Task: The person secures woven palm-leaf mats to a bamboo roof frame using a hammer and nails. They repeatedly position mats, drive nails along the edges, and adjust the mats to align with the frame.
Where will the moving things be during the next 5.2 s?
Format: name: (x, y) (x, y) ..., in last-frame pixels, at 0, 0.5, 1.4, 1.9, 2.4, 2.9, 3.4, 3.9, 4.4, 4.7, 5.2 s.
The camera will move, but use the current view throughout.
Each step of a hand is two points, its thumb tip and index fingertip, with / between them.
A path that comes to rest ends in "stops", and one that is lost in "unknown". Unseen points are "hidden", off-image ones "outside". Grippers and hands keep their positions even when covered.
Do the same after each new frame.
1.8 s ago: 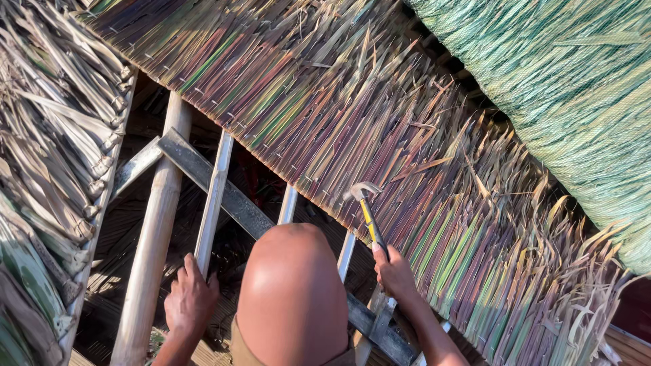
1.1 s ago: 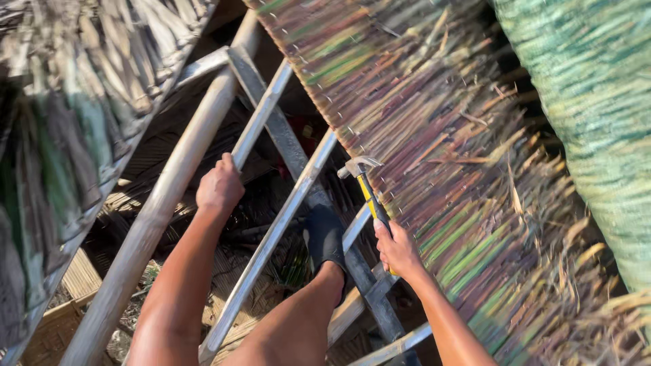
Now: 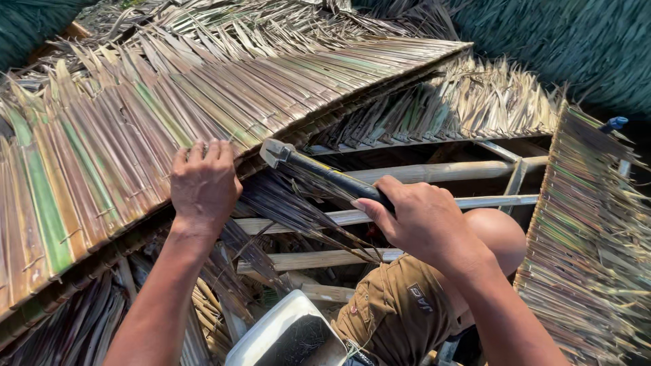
claw hammer with yellow and black handle: (328, 176) (633, 172) (315, 151) (270, 187) (645, 101) outside outside outside outside outside outside
woven palm-leaf mat: (193, 127) (488, 42) (235, 173) (231, 168) (309, 158) (453, 142) outside outside outside outside outside
left hand: (220, 151)/(222, 134) outside (279, 255)/(282, 229) (268, 192)/(269, 174) (267, 171)/(269, 161) (605, 194)/(616, 180) outside outside outside outside outside
right hand: (360, 202)/(384, 201) (628, 258)/(612, 262) (360, 176)/(355, 153) (312, 195)/(302, 182) (627, 158)/(627, 158) outside outside outside outside outside outside

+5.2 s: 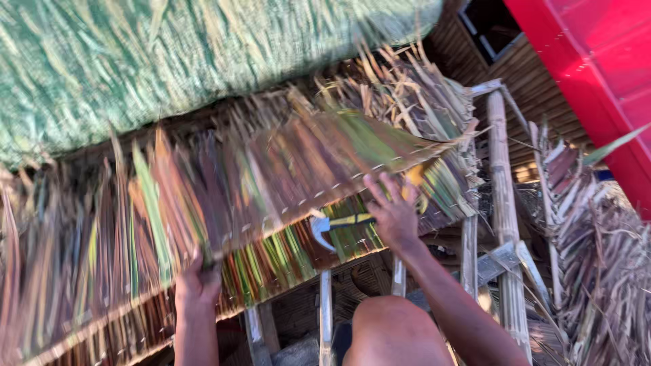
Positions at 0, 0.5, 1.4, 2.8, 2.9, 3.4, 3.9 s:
claw hammer with yellow and black handle: (346, 222) (405, 256) (450, 204) (436, 218) (444, 216) (441, 233) (434, 210)
woven palm-leaf mat: (209, 213) (251, 243) (259, 231) (218, 273) (233, 272) (219, 255) (212, 267)
left hand: (197, 250)/(200, 244) (242, 289)/(241, 290) (247, 300)/(233, 287) (207, 329)/(208, 324) (222, 324)/(223, 317) (213, 288)/(201, 291) (224, 314)/(210, 314)
right hand: (377, 215)/(371, 210) (405, 270)/(409, 257) (423, 216)/(428, 212) (416, 224)/(421, 217) (424, 226)/(430, 219) (421, 236)/(424, 231) (415, 220)/(419, 212)

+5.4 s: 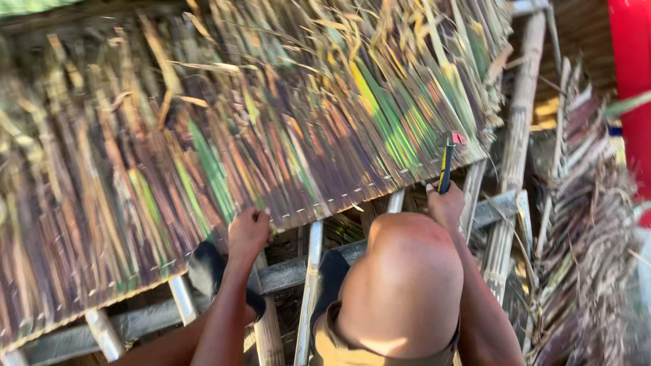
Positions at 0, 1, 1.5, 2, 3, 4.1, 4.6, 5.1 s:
claw hammer with yellow and black handle: (447, 165) outside outside (518, 145) (502, 156) (504, 185) stops
woven palm-leaf mat: (219, 183) (232, 179) stops
left hand: (268, 211)/(266, 222) outside outside (361, 173)/(363, 168) (446, 189)/(452, 188) (472, 174)/(477, 170) stops
right hand: (430, 185)/(436, 185) outside outside (523, 200)/(521, 178) (481, 171)/(488, 171) (496, 211)/(495, 220) (492, 209)/(491, 216) (494, 205)/(498, 210)

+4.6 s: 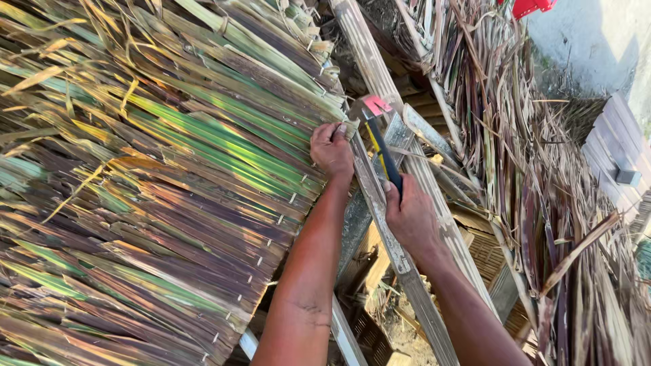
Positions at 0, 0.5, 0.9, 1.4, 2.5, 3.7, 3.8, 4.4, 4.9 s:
claw hammer with yellow and black handle: (380, 145) (378, 145) (378, 133) (390, 172) (382, 171) (395, 159) (386, 152) (392, 146) (379, 145)
small metal nail: (340, 130) (343, 133) (340, 128) (303, 159) hidden (335, 139) (338, 137) (348, 137) (343, 136)
left hand: (344, 129)/(342, 124) (345, 135)/(345, 130) (343, 134)/(343, 127) (308, 153)/(309, 153) (234, 270)/(228, 267) (337, 136)/(332, 131) (341, 137)/(337, 132) (353, 138)/(350, 137) (347, 140)/(348, 135)
right hand: (388, 184)/(393, 186) (386, 182)/(395, 179) (392, 180)/(400, 181) (376, 214)/(390, 214) (374, 208)/(388, 209) (408, 194)/(409, 199) (405, 188)/(415, 188) (415, 183)/(418, 189) (406, 178)/(414, 182)

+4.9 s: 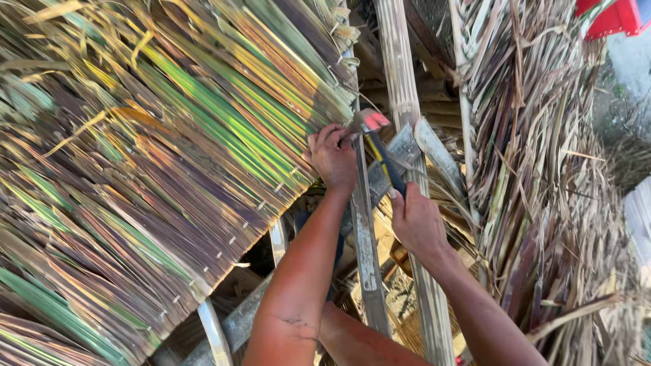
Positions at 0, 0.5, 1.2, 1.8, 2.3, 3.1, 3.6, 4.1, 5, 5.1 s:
claw hammer with yellow and black handle: (378, 155) (387, 148) (392, 142) (475, 128) (375, 150) outside outside outside outside outside
left hand: (351, 139)/(352, 134) (337, 164)/(335, 166) (325, 152)/(327, 149) (325, 152)/(325, 148) (327, 150)/(333, 146) outside outside outside outside outside
right hand: (396, 196)/(405, 202) (399, 184)/(410, 193) (408, 183)/(411, 201) (442, 198)/(434, 196) (396, 186)/(406, 189) outside outside outside outside outside

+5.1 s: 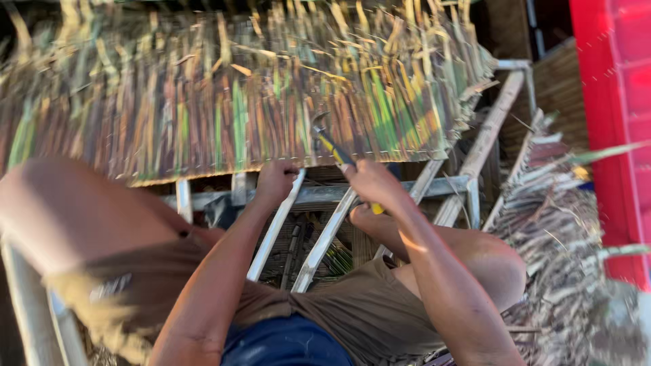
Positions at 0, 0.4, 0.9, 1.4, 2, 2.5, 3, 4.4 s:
claw hammer with yellow and black handle: (339, 155) (323, 173) (317, 166) (321, 175) (324, 167) (316, 141) (323, 169) (317, 177)
left hand: (292, 175)/(295, 171) (293, 161)/(293, 157) (302, 168)/(303, 165) (288, 173)/(281, 172) (287, 170)/(283, 170) (288, 171)/(286, 174) (289, 169)/(288, 174) (298, 143)/(309, 143)
right hand: (345, 166)/(356, 187) (328, 190)/(335, 200) (317, 183)/(323, 191) (322, 192)/(329, 199) (325, 185)/(330, 194) (308, 163)/(313, 170) (309, 178)/(314, 186) (307, 215)/(316, 224)

